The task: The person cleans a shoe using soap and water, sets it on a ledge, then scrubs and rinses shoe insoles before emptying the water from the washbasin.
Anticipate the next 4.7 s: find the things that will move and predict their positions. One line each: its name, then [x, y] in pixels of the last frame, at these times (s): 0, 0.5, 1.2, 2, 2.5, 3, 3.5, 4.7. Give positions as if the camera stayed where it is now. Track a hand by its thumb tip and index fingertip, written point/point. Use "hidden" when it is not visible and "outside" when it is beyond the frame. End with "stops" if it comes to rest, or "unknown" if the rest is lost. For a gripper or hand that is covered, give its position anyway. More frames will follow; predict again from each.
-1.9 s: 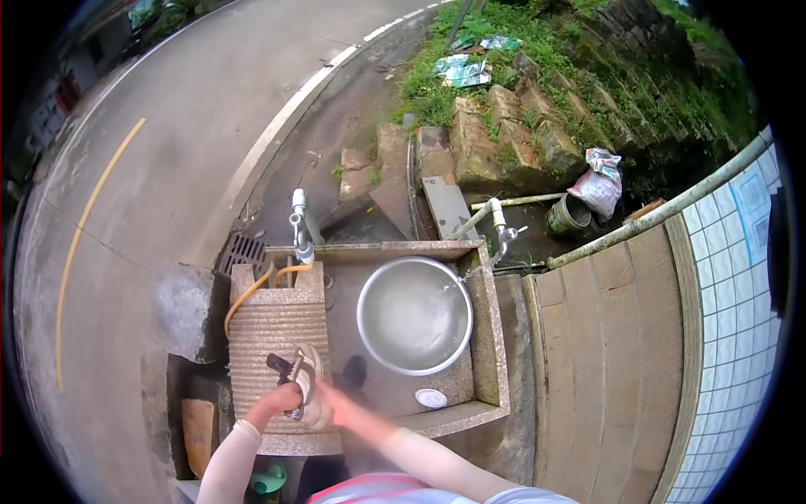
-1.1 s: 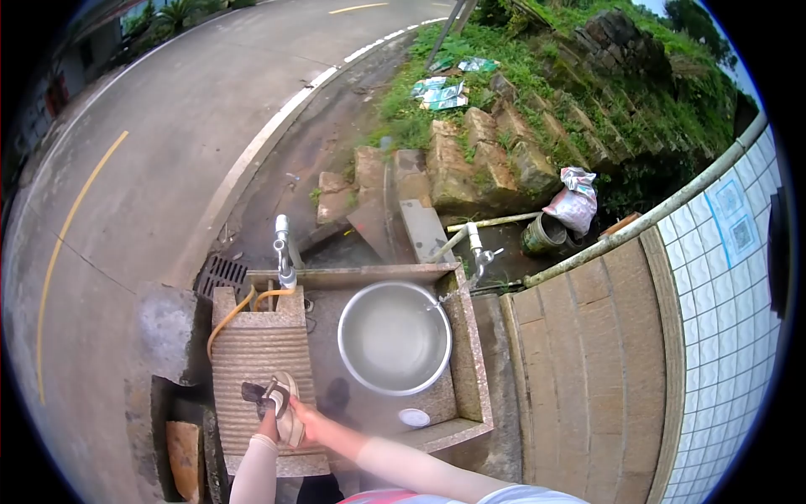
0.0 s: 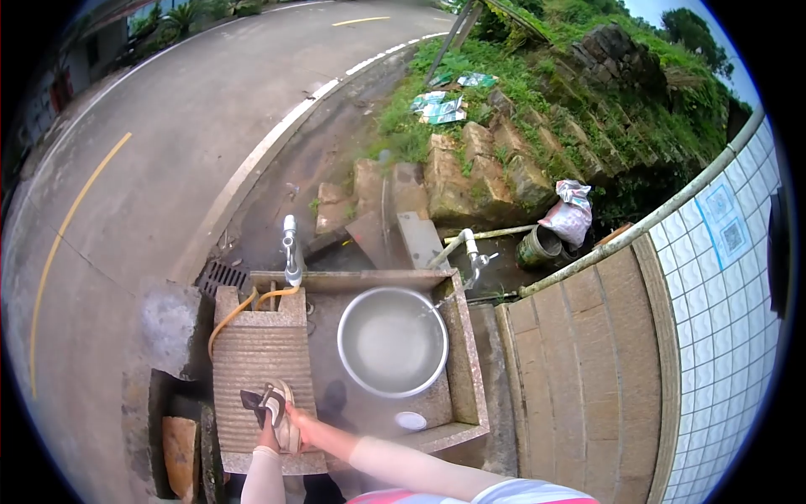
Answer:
brown and white sneaker: [280, 415] [277, 418] [278, 425] [273, 426] [304, 367] [339, 340] [399, 362] [386, 337]
left hand: [271, 408]/[281, 404] [271, 411]/[281, 408] [268, 418]/[279, 415] [271, 408]/[282, 406] [322, 409]/[317, 395] [330, 379]/[341, 370] [357, 345]/[382, 330] [384, 347]/[372, 351]
right hand: [287, 400]/[278, 422] [283, 406]/[275, 422] [283, 407]/[272, 421] [277, 412]/[267, 426] [317, 370]/[323, 358] [354, 375]/[364, 345] [413, 393]/[426, 363] [400, 354]/[406, 341]

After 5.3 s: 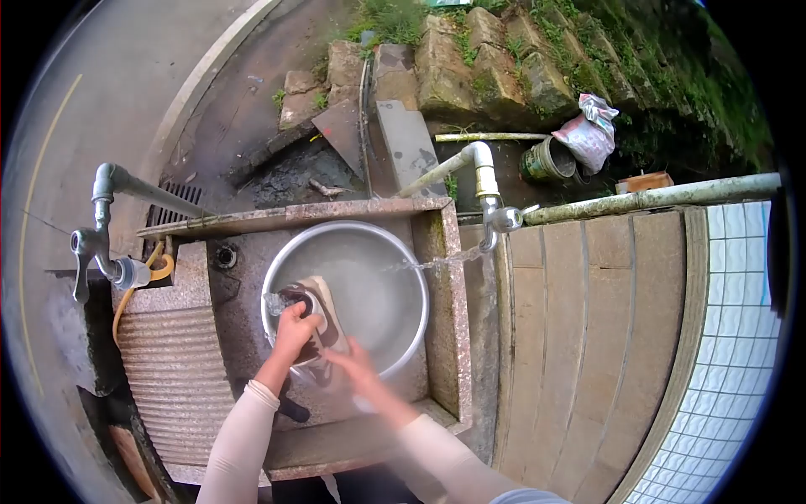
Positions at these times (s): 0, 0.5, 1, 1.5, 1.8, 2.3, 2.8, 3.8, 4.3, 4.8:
brown and white sneaker: [317, 325] [332, 354] [333, 386] [343, 396] [341, 407] [337, 402] [343, 381] [347, 379] [364, 385] [365, 365]
left hand: [316, 318]/[314, 318] [297, 333]/[322, 324] [302, 339]/[337, 347] [322, 358]/[336, 361] [314, 361]/[339, 368] [315, 365]/[332, 365] [333, 385]/[334, 371] [377, 400]/[356, 397] [384, 404]/[354, 389] [368, 379]/[355, 367]
right hand: [328, 349]/[343, 337] [315, 412]/[335, 359] [359, 373]/[345, 374] [358, 386]/[350, 389] [353, 394]/[346, 399] [346, 396]/[341, 391] [357, 383]/[348, 379] [391, 385]/[364, 379] [402, 383]/[388, 392] [400, 366]/[378, 355]

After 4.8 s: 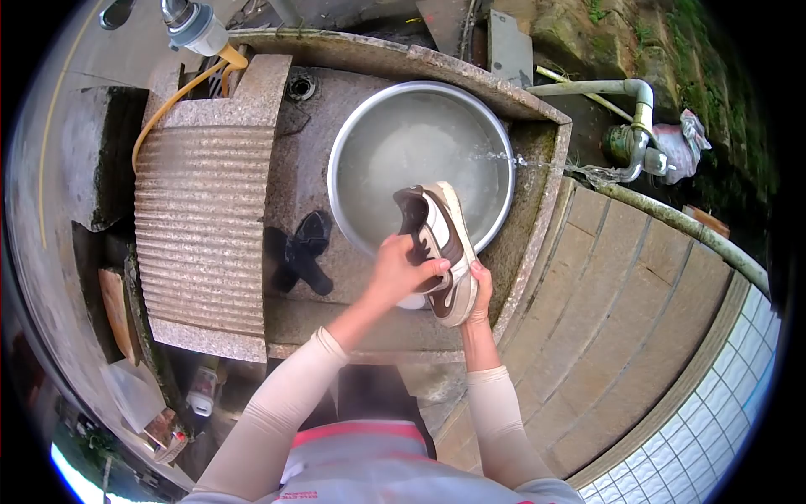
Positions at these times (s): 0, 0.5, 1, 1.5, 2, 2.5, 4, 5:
brown and white sneaker: [440, 249] [414, 166] [418, 229] [447, 207] [421, 176] [382, 221] [479, 357] [453, 467]
left hand: [446, 265]/[432, 247] [404, 187]/[391, 183] [408, 193]/[410, 196] [387, 179]/[425, 195] [375, 174]/[383, 177] [382, 254]/[378, 241] [361, 343]/[413, 338] [399, 451]/[415, 428]
right hand: [475, 264]/[449, 243] [421, 195]/[431, 174] [450, 250]/[442, 223] [436, 250]/[482, 186] [398, 183]/[427, 175] [407, 209]/[393, 205] [457, 409]/[522, 322] [427, 462]/[555, 466]

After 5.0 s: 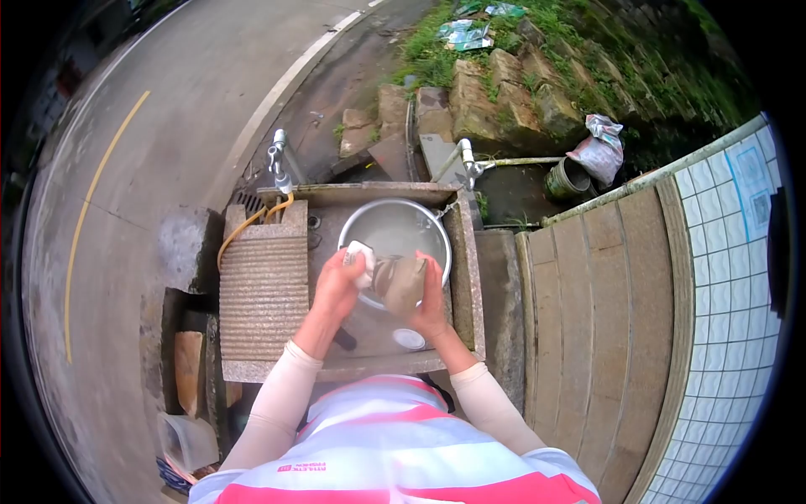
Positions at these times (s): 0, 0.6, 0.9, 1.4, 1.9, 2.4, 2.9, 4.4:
brown and white sneaker: [393, 280] [381, 260] [322, 258] [275, 272] [273, 274] [278, 271] [265, 276] [271, 267]
white oval scrub brush: [408, 338] [408, 338] [408, 338] [402, 335] [391, 286] [403, 267] [263, 236] [270, 262]
left hand: [363, 256]/[366, 248] [371, 297]/[338, 264] [338, 319]/[304, 286] [277, 309]/[263, 272] [280, 310]/[258, 276] [287, 290]/[256, 257] [283, 292]/[250, 260] [282, 291]/[251, 261]
right hand: [392, 301]/[425, 256] [371, 289]/[421, 249] [303, 283]/[353, 260] [403, 346]/[409, 320] [393, 295]/[400, 282] [392, 274]/[395, 264] [257, 245]/[261, 229] [271, 273]/[270, 256]

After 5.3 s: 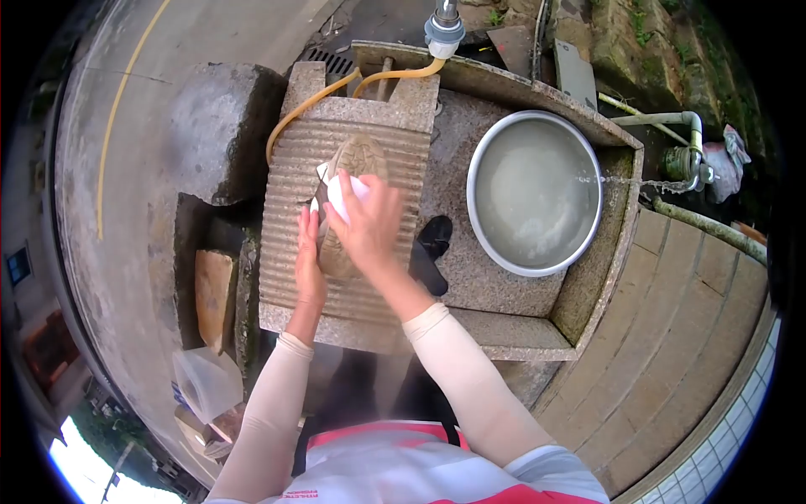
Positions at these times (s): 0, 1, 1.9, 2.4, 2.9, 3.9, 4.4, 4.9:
brown and white sneaker: [353, 202] [360, 203] [347, 212] [358, 193] [378, 251] [514, 349] [512, 349] [497, 364]
white oval scrub brush: [345, 195] [540, 214] [340, 159] [382, 234] [519, 306] stops
left hand: [298, 232]/[314, 208] [346, 239]/[336, 214] [374, 259]/[349, 221] [368, 259]/[341, 217] [328, 291]/[363, 266] [373, 405]/[369, 315] [427, 347]/[444, 312] [435, 339]/[459, 328]
right hand: [332, 207]/[344, 172] [528, 208]/[543, 196] [329, 175]/[326, 153] [369, 248]/[380, 218] [448, 254]/[428, 243] [464, 413]/[532, 326] [458, 454]/[595, 392] [516, 467]/[565, 354]

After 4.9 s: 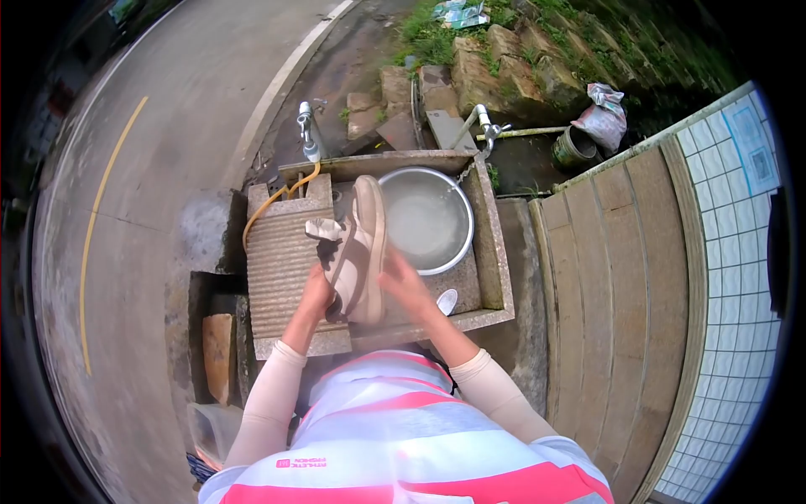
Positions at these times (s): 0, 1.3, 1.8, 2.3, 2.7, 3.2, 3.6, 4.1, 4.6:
brown and white sneaker: [356, 252] [446, 232] [423, 223] [407, 232] [428, 200] [466, 179] [467, 187] [477, 185] [418, 207]
left hand: [333, 261]/[344, 256] [416, 208]/[415, 205] [399, 221]/[403, 219] [389, 211]/[390, 209] [393, 193]/[394, 190] [458, 183]/[435, 168] [460, 189]/[439, 174] [462, 199]/[451, 178] [390, 236]/[390, 225]
right hand: [374, 276]/[389, 239] [459, 237]/[448, 237] [428, 229]/[433, 220] [415, 236]/[412, 242] [438, 205]/[442, 197] [476, 193]/[476, 177] [479, 201]/[470, 190] [483, 213]/[482, 188] [451, 224]/[439, 186]

